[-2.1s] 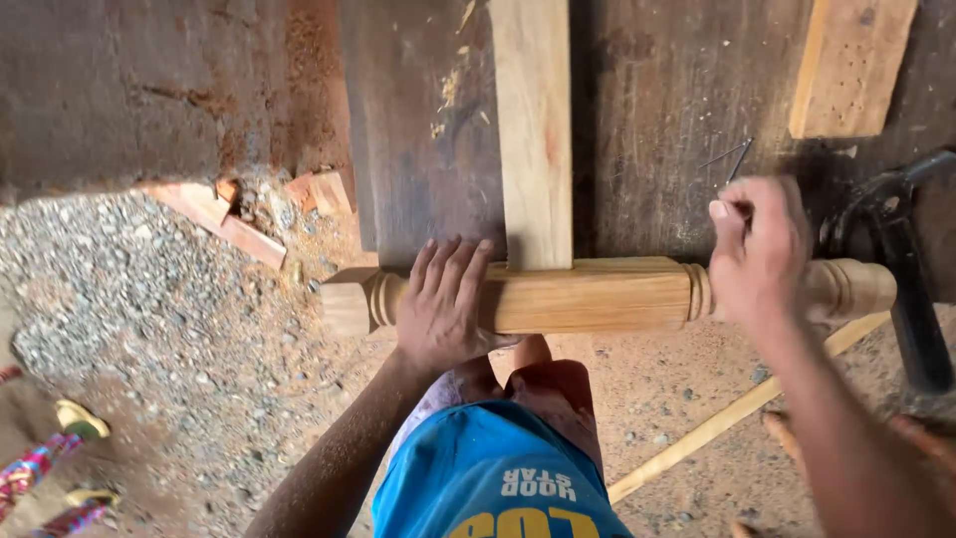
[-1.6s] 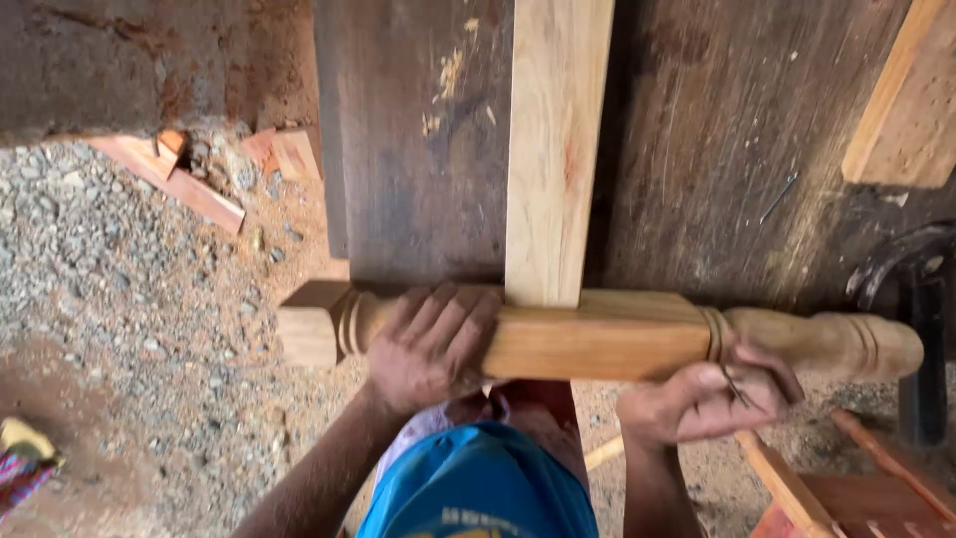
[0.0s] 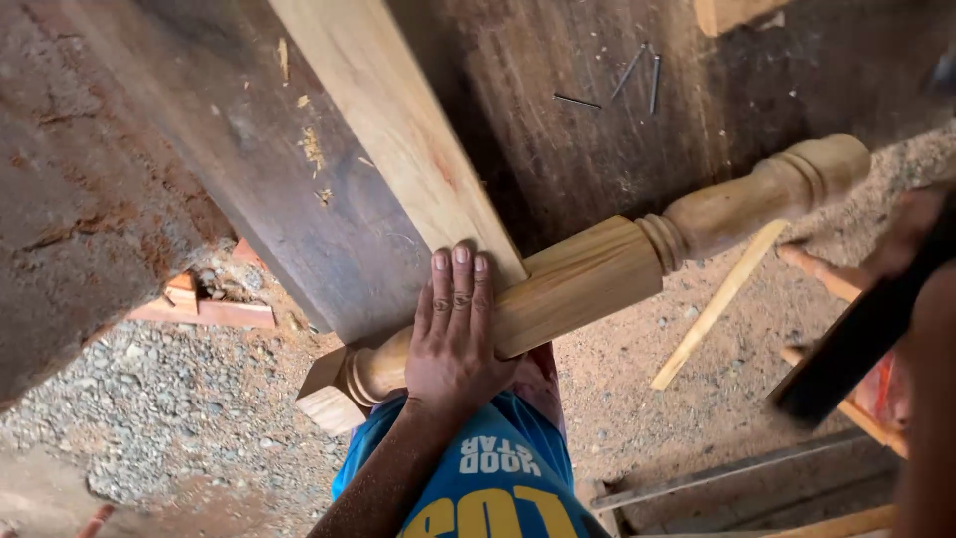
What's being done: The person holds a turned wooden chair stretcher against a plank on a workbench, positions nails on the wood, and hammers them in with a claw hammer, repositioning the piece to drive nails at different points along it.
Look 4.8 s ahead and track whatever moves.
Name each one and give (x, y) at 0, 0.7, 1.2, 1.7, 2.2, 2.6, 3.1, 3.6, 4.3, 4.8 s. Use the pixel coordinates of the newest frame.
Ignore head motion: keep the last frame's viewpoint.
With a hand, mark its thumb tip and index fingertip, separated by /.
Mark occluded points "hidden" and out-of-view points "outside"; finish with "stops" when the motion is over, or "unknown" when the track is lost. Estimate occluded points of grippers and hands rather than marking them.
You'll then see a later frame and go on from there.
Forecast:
black claw hammer: (874, 326) (616, 430) (612, 427) (606, 407) (726, 372) (640, 292) (632, 305) (632, 301) (635, 296) (623, 297)
turned wooden chair stretcher: (590, 281) (588, 283) (593, 280) (607, 268) (610, 264) (575, 276) (565, 285) (567, 280) (546, 290) (533, 301)
steel nail: (577, 102) (577, 102) (577, 102) (577, 102) (577, 102) (577, 102) (571, 117) (479, 274) (491, 303) (481, 308)
left hand: (522, 331)/(478, 259) (529, 329)/(481, 260) (531, 329)/(490, 259) (542, 318)/(492, 257) (541, 324)/(492, 251) (518, 342)/(485, 253) (540, 129)/(558, 101) (491, 291)/(486, 252) (472, 316)/(484, 314) (484, 317)/(476, 307)
right hand: outside/(913, 217) (639, 371)/(616, 375) (632, 365)/(610, 369) (622, 355)/(594, 359) (707, 330)/(707, 351) (576, 304)/(633, 295) (569, 302)/(627, 292) (569, 305)/(625, 294) (568, 300)/(621, 296) (558, 297)/(612, 292)

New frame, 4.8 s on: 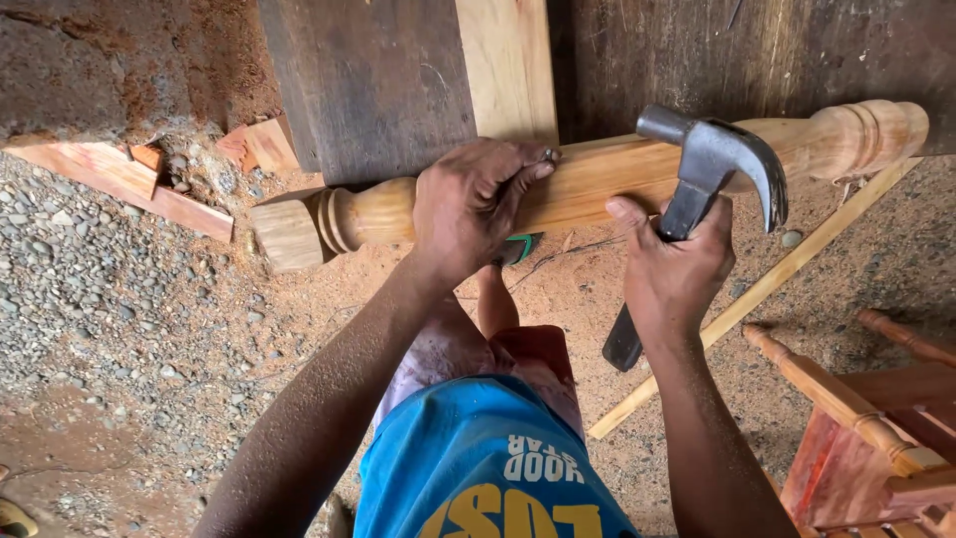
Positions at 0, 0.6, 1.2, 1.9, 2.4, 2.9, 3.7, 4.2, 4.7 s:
black claw hammer: (687, 209) (736, 232) (640, 247) (700, 314) (624, 259) (639, 239) (675, 162) (757, 263) hidden
turned wooden chair stretcher: (595, 182) (581, 179) (550, 182) (548, 184) (547, 184) (544, 177) (618, 198) (618, 191) (622, 208)
steel nail: (548, 155) (554, 163) (540, 165) (546, 172) (540, 171) (542, 162) (541, 212) stops
left hand: (545, 171)/(539, 158) (528, 195)/(544, 168) (521, 195)/(538, 161) (519, 195)/(538, 160) (517, 195)/(535, 158) (515, 195)/(533, 157) (559, 264)/(524, 102) (532, 255)/(513, 108) (538, 255)/(514, 115)
right hand: (613, 201)/(673, 208) (641, 305)/(635, 295) (626, 335)/(650, 343) (647, 367)/(675, 335) (611, 336)/(634, 314) (614, 323)/(630, 331) (612, 216)/(666, 211) (702, 314)/(664, 310) unknown

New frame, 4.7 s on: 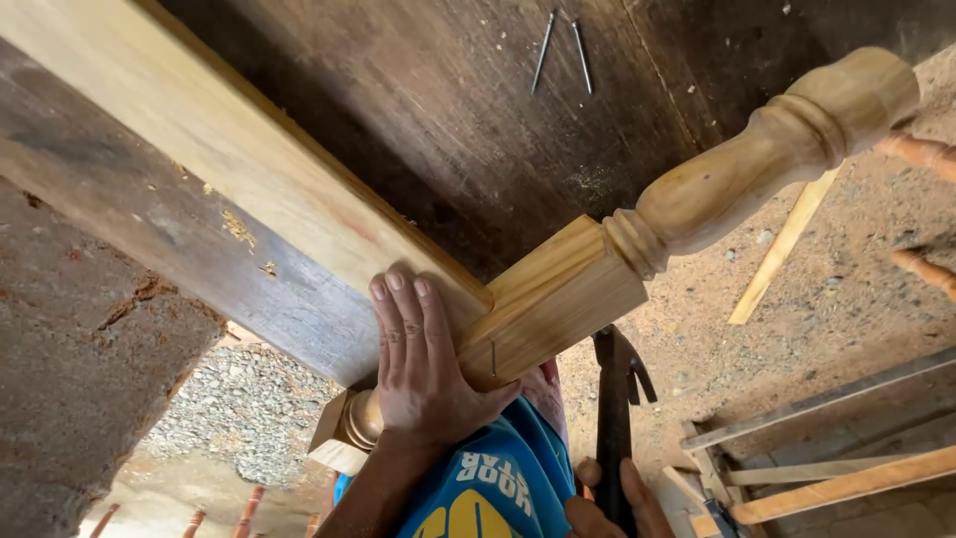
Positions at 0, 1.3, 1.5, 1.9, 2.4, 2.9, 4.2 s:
black claw hammer: hidden (663, 425) (601, 391) (605, 391) (619, 390) (761, 455) (604, 394)
turned wooden chair stretcher: (583, 287) (522, 343) (524, 347) (520, 347) (516, 353) (519, 358) (525, 354)
left hand: (523, 368)/(420, 281) (499, 393)/(399, 302) (502, 393)/(395, 303) (496, 389)/(395, 305) (492, 391)/(391, 307) (496, 398)/(399, 306) (494, 395)/(399, 301)

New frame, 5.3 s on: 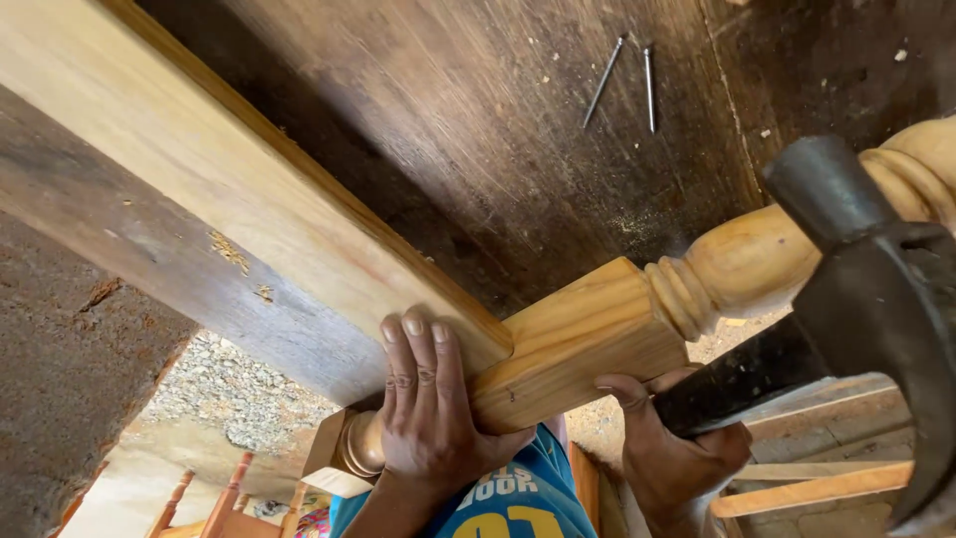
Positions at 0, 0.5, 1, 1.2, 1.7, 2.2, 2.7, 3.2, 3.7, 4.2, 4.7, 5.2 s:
black claw hammer: (792, 344) (658, 272) (656, 290) (664, 295) (653, 311) (822, 289) (796, 335) (721, 436) (694, 441) (659, 524) (621, 502) outside
turned wooden chair stretcher: (605, 332) (529, 387) (520, 403) (526, 403) (530, 392) (565, 395) (583, 415) (534, 483) (525, 483) (501, 510) (493, 513) (479, 506)
steel nail: (603, 82) hidden hidden hidden hidden hidden (433, 426) (458, 478) (460, 475) (457, 460) stops
left hand: (535, 406)/(436, 326) (501, 454)/(407, 371) (473, 473)/(430, 460) (472, 475)/(454, 467) (342, 529)/(310, 519) (643, 162)/(652, 134) (429, 475)/(413, 465) (443, 512)/(444, 513) (447, 514)/(441, 509) (445, 501)/(440, 491) (443, 498)/(435, 497) (441, 491)/(436, 494)
right hand: (609, 374)/(648, 394) (575, 392)/(620, 410) (606, 393)/(638, 419) (613, 396)/(649, 414) (565, 408)/(617, 434) (623, 382)/(653, 409) (622, 404)/(650, 416) (593, 427)/(635, 439) (591, 430)/(633, 444) outside outside outside

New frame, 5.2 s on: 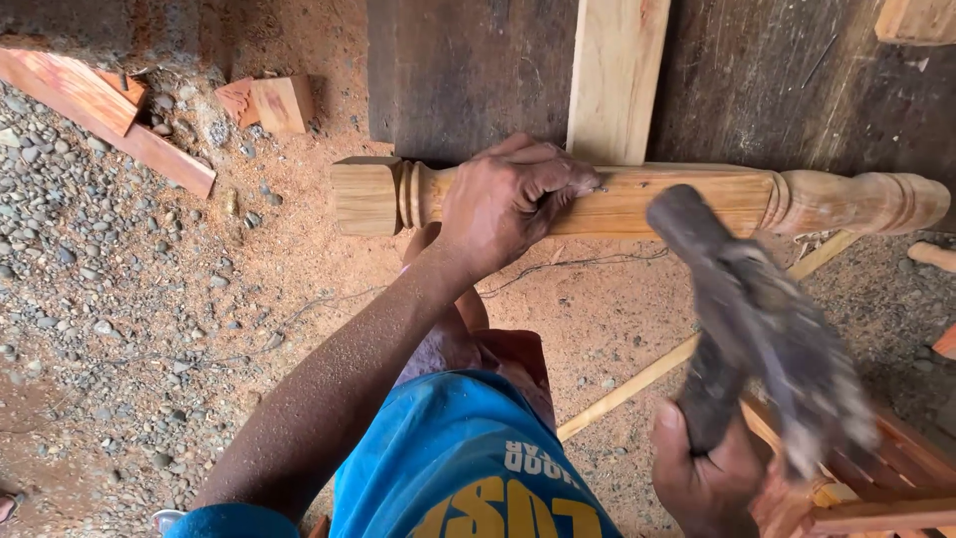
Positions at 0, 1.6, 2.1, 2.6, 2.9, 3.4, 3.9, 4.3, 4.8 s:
black claw hammer: (724, 344) (722, 360) (720, 334) (729, 386) (691, 359) (696, 360) (691, 344) (700, 354) (615, 373)
turned wooden chair stretcher: (638, 200) (630, 200) (627, 214) (654, 182) (684, 196) (693, 206) (699, 198) (700, 212) (702, 200)
steel nail: (599, 187) (592, 191) (594, 211) stops
left hand: (577, 198)/(590, 183) (570, 200)/(587, 187) (557, 278)/(595, 84) (560, 261)/(610, 95) (563, 259)/(612, 104) (572, 265)/(620, 108) (561, 266)/(623, 123) (569, 271)/(604, 142) (570, 256)/(608, 130)
right hand: (665, 404)/(671, 403) (641, 410)/(646, 401) (651, 427)/(638, 451) (665, 463)/(621, 426) (690, 408)/(657, 396) (691, 397)/(656, 388) (680, 388)/(643, 370) (682, 390)/(648, 363) (542, 409)/(530, 408)

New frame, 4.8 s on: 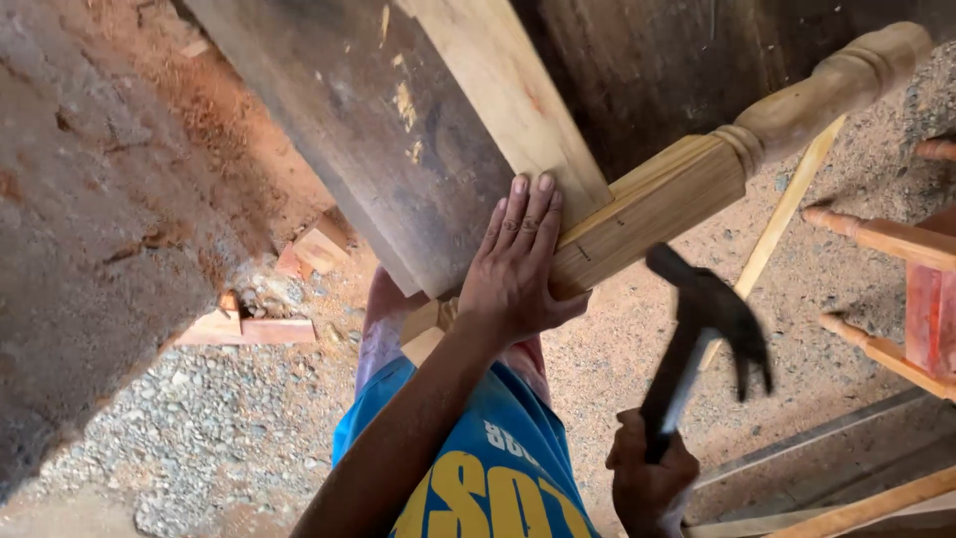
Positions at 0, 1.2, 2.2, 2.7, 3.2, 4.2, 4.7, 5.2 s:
black claw hammer: (683, 351) (631, 337) (729, 400) (666, 371) (635, 332) (743, 352) (670, 324) (722, 168)
turned wooden chair stretcher: (665, 197) (652, 212) (648, 211) (648, 201) (651, 211) (656, 211) (652, 211) (627, 224)
left hand: (584, 294)/(553, 191) (576, 303)/(551, 193) (571, 301)/(545, 192) (574, 301)/(544, 194) (570, 303)/(547, 195) stops
right hand: (634, 414)/(627, 413) (621, 413)/(629, 421) (626, 402)/(629, 416) (634, 412)/(641, 433) (615, 400)/(625, 416) (662, 396)/(655, 409) (641, 373)/(653, 388) (612, 283)/(654, 296)

